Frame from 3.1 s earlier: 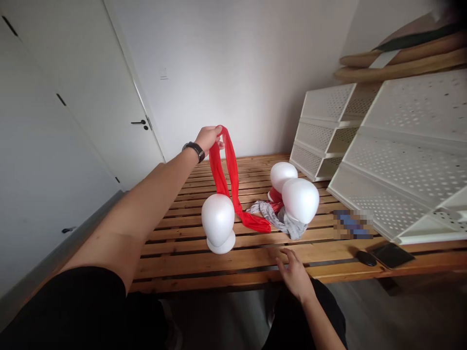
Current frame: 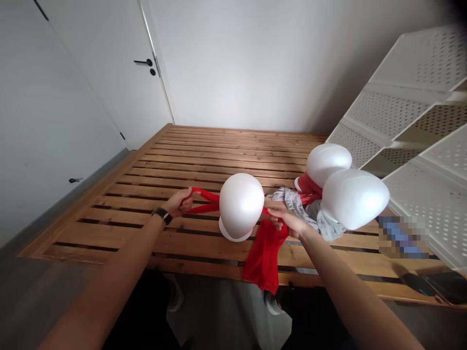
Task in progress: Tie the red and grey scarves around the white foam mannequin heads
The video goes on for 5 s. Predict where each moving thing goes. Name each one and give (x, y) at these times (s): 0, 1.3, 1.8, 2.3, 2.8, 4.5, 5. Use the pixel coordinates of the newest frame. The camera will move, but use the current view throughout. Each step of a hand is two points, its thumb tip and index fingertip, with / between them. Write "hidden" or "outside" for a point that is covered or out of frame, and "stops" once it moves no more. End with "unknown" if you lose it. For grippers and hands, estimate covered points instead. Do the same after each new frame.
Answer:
red scarf: (269, 228) (242, 256) (239, 265) (214, 268) (217, 284) outside (193, 268)
white foam mannequin head: (241, 204) (241, 204) (241, 204) (241, 204) (241, 204) (228, 239) (229, 237)
left hand: (194, 185)/(200, 192) (238, 249)/(237, 244) (201, 260)/(201, 257) (192, 253)/(192, 252) (207, 314)/(204, 319) outside (170, 262)/(182, 245)
right hand: (267, 206)/(272, 211) (258, 256)/(257, 253) (265, 254)/(259, 247) (263, 256)/(257, 248) (256, 253)/(252, 246) (210, 257)/(231, 213) (214, 263)/(233, 215)

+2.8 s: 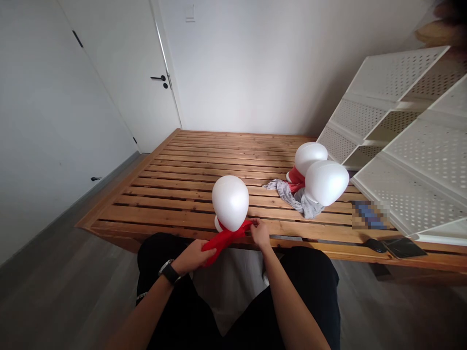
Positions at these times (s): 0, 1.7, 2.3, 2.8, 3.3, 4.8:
red scarf: (223, 238) (257, 274) (207, 225) (220, 231) (232, 222) (299, 214)
white foam mannequin head: (230, 202) (232, 207) (232, 207) (234, 209) (255, 207) (346, 218)
left hand: (218, 248)/(216, 256) outside (191, 221)/(198, 212) (220, 211)/(220, 212) (240, 220)/(240, 212) (271, 218)/(272, 201)
right hand: (252, 225)/(249, 221) (220, 213)/(233, 185) (222, 216)/(234, 186) (253, 224)/(260, 207) (248, 228)/(254, 221) (320, 247)/(345, 246)

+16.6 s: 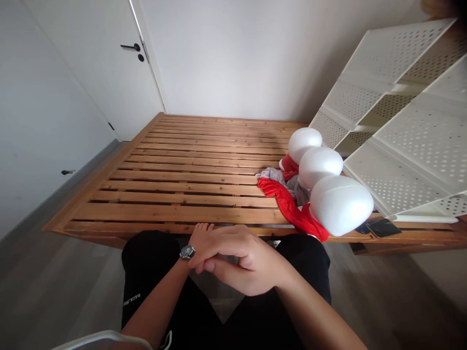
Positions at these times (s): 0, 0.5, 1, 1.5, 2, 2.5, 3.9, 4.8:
red scarf: (290, 211) (290, 211) (290, 211) (290, 211) hidden hidden (236, 227) (231, 224)
white foam mannequin head: (340, 205) (340, 205) (340, 205) (336, 204) hidden hidden (238, 186) (238, 186)

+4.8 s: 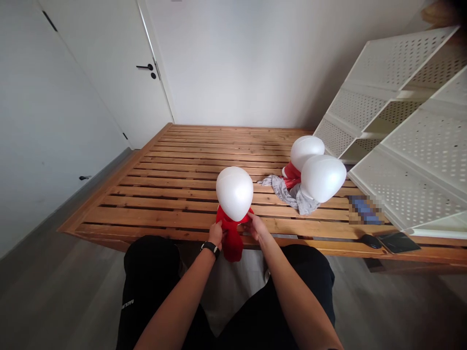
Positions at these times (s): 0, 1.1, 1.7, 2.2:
right hand: (246, 210)/(245, 215) (248, 215)/(250, 217) (259, 209)/(257, 207) (230, 232)/(234, 243)

